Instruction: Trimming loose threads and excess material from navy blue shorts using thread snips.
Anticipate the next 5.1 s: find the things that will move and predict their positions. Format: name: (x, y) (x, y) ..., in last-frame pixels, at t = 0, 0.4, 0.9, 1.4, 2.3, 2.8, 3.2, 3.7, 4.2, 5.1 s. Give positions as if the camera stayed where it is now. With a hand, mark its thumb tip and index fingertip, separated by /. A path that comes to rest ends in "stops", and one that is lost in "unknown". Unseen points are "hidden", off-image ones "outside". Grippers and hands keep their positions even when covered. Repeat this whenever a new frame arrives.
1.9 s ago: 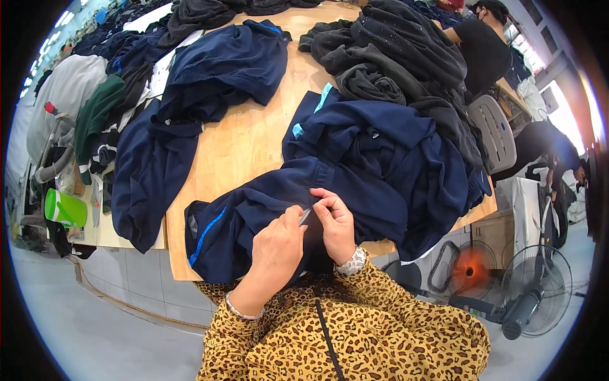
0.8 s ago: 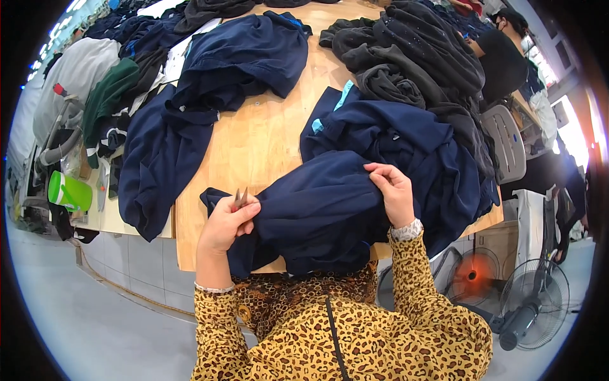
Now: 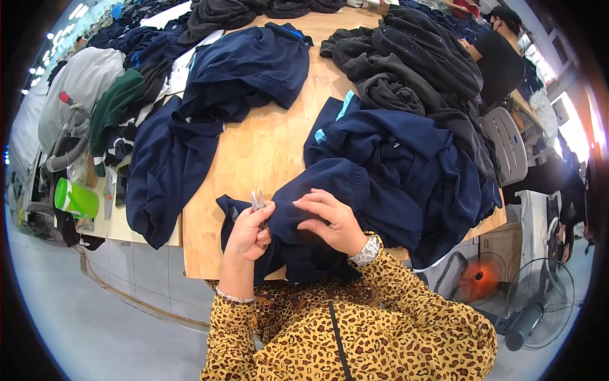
thread snips with red handle: (258, 203) (257, 210) (292, 223) (303, 215) (203, 227) (241, 233) (284, 258) (274, 248) (288, 247) (264, 212)
left hand: (270, 204)/(272, 207) (276, 205)/(274, 204) (303, 232)/(301, 214) (302, 224)/(292, 212) (217, 223)/(206, 217) (239, 231)/(236, 221) (275, 249)/(284, 236) (267, 242)/(270, 231) (277, 243)/(283, 230) (280, 209)/(282, 212)
right hand: (302, 223)/(298, 207) (311, 204)/(311, 205) (321, 198)/(316, 202) (319, 199)/(313, 204) (385, 198)/(373, 206) (351, 201)/(351, 190) (275, 209)/(266, 198) (289, 195)/(281, 187) (304, 194)/(293, 183) (295, 209)/(297, 182)

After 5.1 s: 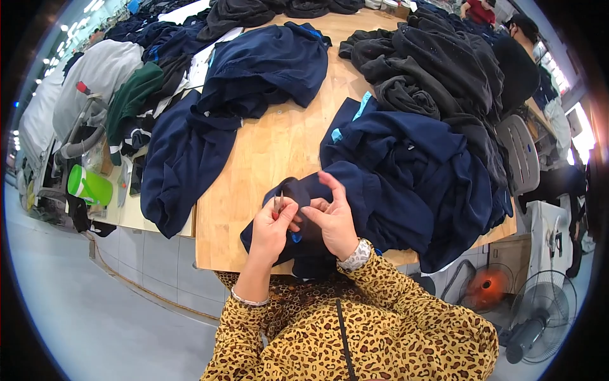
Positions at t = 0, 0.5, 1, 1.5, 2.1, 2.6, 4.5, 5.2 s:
thread snips with red handle: (278, 207) (281, 215) (288, 213) (289, 215) (279, 195) (282, 200) (293, 215) (294, 213)
left hand: (294, 205)/(296, 208) (295, 206)/(292, 204) (290, 223)/(282, 203) (291, 222)/(284, 201) (302, 202)/(294, 186) (306, 203)/(295, 190) (305, 210)/(300, 209) (299, 223)/(289, 206)
right hand: (308, 205)/(311, 179) (302, 206)/(300, 203) (308, 198)/(302, 199) (308, 201)/(303, 201) (318, 219)/(323, 189) (316, 221)/(315, 211) (317, 212)/(315, 203) (324, 205)/(319, 196)

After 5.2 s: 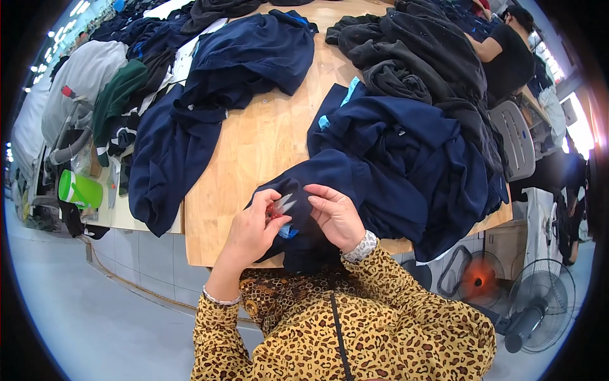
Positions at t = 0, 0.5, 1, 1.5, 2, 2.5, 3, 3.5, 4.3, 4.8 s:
thread snips with red handle: (282, 205) (286, 208) (259, 208) (287, 206) (281, 203) (291, 200) (296, 196) (290, 204) (295, 202) (272, 183)
left hand: (287, 215)/(276, 197) (289, 219)/(279, 200) (284, 208)/(277, 195) (300, 204)/(296, 206) (288, 210)/(279, 197) (297, 202)/(292, 198) (301, 205)/(294, 196) (290, 213)/(282, 195) (292, 212)/(287, 195) (283, 199)/(274, 181)
right hand: (313, 196)/(308, 186) (310, 203)/(303, 193) (310, 203)/(306, 190) (305, 207)/(302, 199) (316, 192)/(312, 190) (308, 203)/(305, 189) (308, 200)/(307, 196) (311, 193)/(305, 194) (311, 195)/(306, 195) (313, 197)/(309, 183)

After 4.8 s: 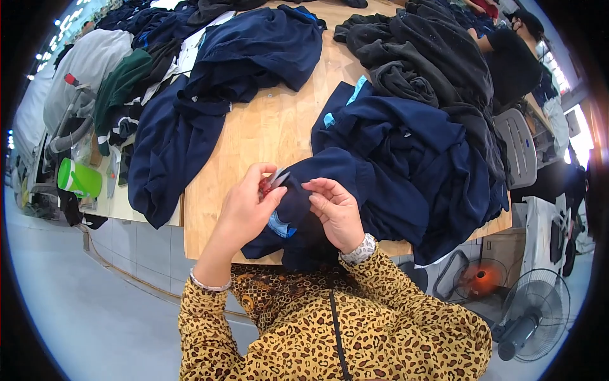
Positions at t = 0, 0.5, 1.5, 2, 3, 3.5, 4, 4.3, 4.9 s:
thread snips with red handle: (276, 179) (270, 175) (288, 203) (258, 207) (273, 207) (273, 211) (280, 197) (284, 199) (273, 187)
left hand: (286, 195)/(278, 177) (288, 182)/(289, 182) (288, 210)/(281, 199) (285, 207)/(277, 191) (289, 198)/(284, 195) (289, 199)/(288, 203) (280, 210)/(278, 187) (282, 211)/(279, 190) (282, 199)/(277, 182)

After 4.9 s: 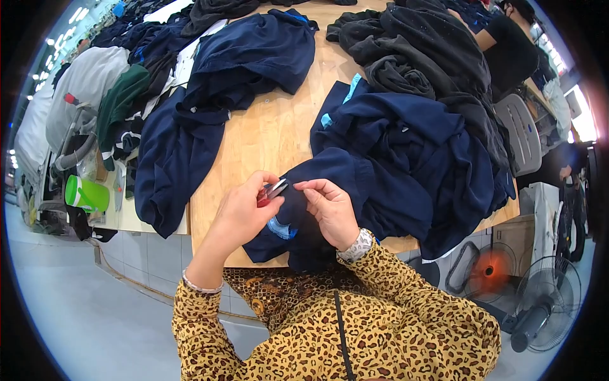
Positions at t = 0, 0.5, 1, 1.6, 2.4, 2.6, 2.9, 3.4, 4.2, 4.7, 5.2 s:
navy shorts with blue stripe: (303, 211) (303, 212) (305, 212) (303, 211) (292, 211) (292, 209) (294, 204) (292, 203) (290, 203) (286, 209) (283, 208)
thread snips with red handle: (272, 191) (275, 180) (280, 195) (256, 197) (172, 220) (215, 234) (217, 226) (219, 218) (243, 259) (302, 263) (294, 254)
left hand: (282, 202)/(275, 187) (289, 184)/(287, 188) (292, 191)/(290, 184) (276, 196)/(269, 181) (184, 218)/(180, 209) (228, 225)/(213, 212) (231, 223)/(229, 219) (233, 212)/(227, 205) (255, 246)/(246, 240) (301, 265)/(302, 252) (289, 254)/(291, 249)
right hand: (308, 188)/(300, 187) (306, 191)/(301, 184) (306, 195)/(308, 178) (311, 191)/(315, 171) (351, 195)/(364, 184) (353, 185)/(366, 196) (348, 151)/(351, 164) (347, 150)/(344, 157) (351, 156)/(345, 160) (361, 150)/(350, 155) (359, 138)/(344, 139)

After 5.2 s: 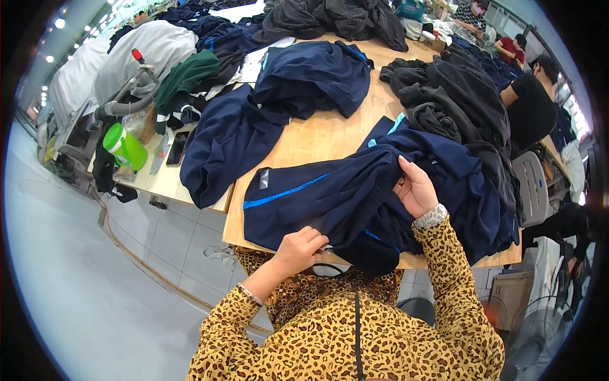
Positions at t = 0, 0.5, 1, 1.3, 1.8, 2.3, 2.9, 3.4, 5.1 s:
navy shorts with blue stripe: (328, 202) (304, 109) (505, 149) (397, 172) (414, 124) (399, 166) (361, 68) (355, 6) (343, 52)
thread snips with red handle: (324, 248) (97, 161) (234, 137) (254, 140) (299, 148) (361, 161) hidden hidden (288, 202)
left hand: (319, 248)/(323, 242) (161, 118)/(151, 104) (252, 150)/(252, 139) (297, 154)/(295, 149) (303, 146)/(302, 145) (381, 203)/(395, 148) outside (306, 41)/(299, 39) (298, 197)/(295, 191)
right hand: (402, 156)/(390, 155) (410, 138)/(422, 116) (420, 159)/(423, 172) (396, 169)/(396, 180) (400, 184)/(399, 180) (396, 168)/(426, 149) (427, 182)/(439, 173) (425, 182)/(433, 172) (541, 244)/(391, 242)

